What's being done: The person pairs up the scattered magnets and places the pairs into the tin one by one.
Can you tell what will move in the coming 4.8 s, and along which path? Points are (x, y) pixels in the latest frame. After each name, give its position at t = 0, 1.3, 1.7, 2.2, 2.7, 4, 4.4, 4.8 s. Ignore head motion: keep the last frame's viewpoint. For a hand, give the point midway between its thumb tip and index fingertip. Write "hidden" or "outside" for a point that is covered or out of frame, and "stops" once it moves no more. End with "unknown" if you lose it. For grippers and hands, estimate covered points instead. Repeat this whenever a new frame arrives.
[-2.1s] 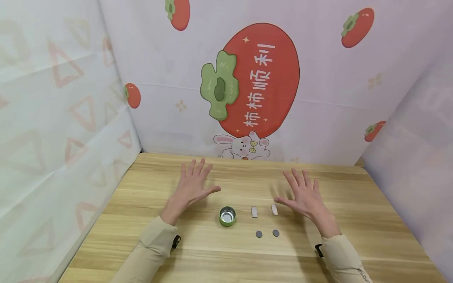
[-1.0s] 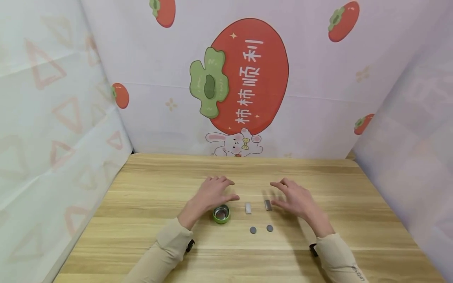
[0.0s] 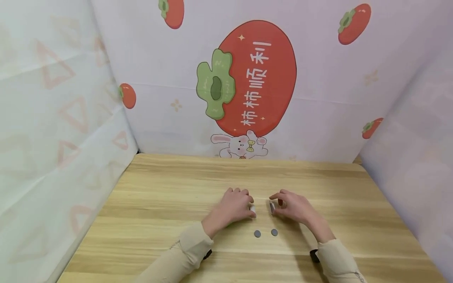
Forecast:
rectangular silver magnet: (273, 208) (270, 208) (265, 209) (259, 209) (256, 210) stops
left hand: (254, 213) (250, 216) (250, 216) (251, 216) (251, 217) (236, 200) (228, 205) (224, 219)
right hand: (273, 207) (271, 213) (267, 212) (261, 210) (259, 212) (254, 213) stops

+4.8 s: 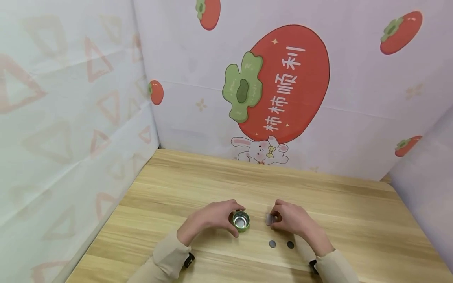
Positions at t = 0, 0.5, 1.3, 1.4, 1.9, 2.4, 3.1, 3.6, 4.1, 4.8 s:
rectangular silver magnet: (273, 219) (273, 219) (273, 220) (273, 219) (273, 220) (274, 222) (272, 221) (266, 218) (262, 217) (254, 219)
rectangular silver magnet: (269, 219) (269, 220) (270, 220) (270, 220) (269, 220) (269, 222) (267, 221) (260, 218) (257, 216) (248, 219)
right hand: (272, 224) (273, 224) (275, 226) (275, 226) (275, 228) (277, 227) (274, 225) (265, 221) (261, 220) (252, 222)

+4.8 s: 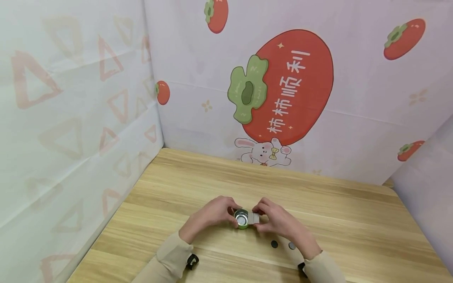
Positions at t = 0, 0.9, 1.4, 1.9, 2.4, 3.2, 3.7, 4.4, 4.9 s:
rectangular silver magnet: (256, 219) (253, 219) (249, 218) (251, 217) (250, 217) (245, 217) (247, 216) (248, 221) (247, 222)
right hand: (254, 221) (251, 223) (246, 221) (249, 221) (247, 221) (241, 222) (243, 221) (248, 221) (248, 220)

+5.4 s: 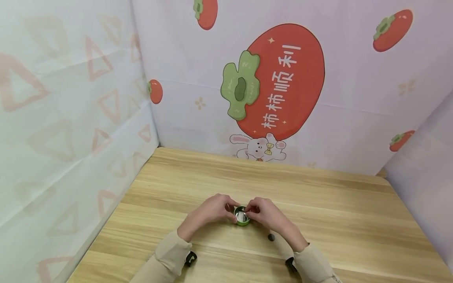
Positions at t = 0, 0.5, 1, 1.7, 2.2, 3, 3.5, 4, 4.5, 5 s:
small green metal tin: (241, 216) (240, 214) (237, 211) (235, 209) stops
rectangular silver magnet: (243, 218) (242, 215) (240, 212) stops
rectangular silver magnet: (240, 218) (239, 215) (236, 212) (233, 210) hidden hidden (234, 209) stops
left hand: (240, 215) (237, 214) (235, 210) (231, 207) (241, 207) (262, 218) (270, 229) (275, 239) stops
right hand: (246, 215) (248, 214) (253, 213) (266, 213) (274, 213) (285, 224) (291, 231) (293, 237) (292, 239) (290, 239)

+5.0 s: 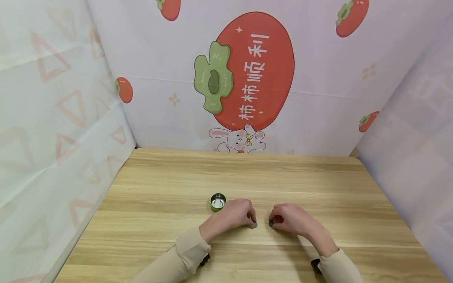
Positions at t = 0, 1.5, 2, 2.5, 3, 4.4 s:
round dark gray magnet: (271, 223) (261, 223) (261, 222) (259, 220) (257, 220) (243, 208)
round dark gray magnet: (254, 225) (256, 224) (255, 222) (253, 221) (251, 221) (240, 209)
left hand: (256, 228) (255, 227) (249, 216) (223, 199) (216, 202) (214, 202)
right hand: (272, 226) (262, 226) (262, 225) (260, 224) (258, 223) (241, 212)

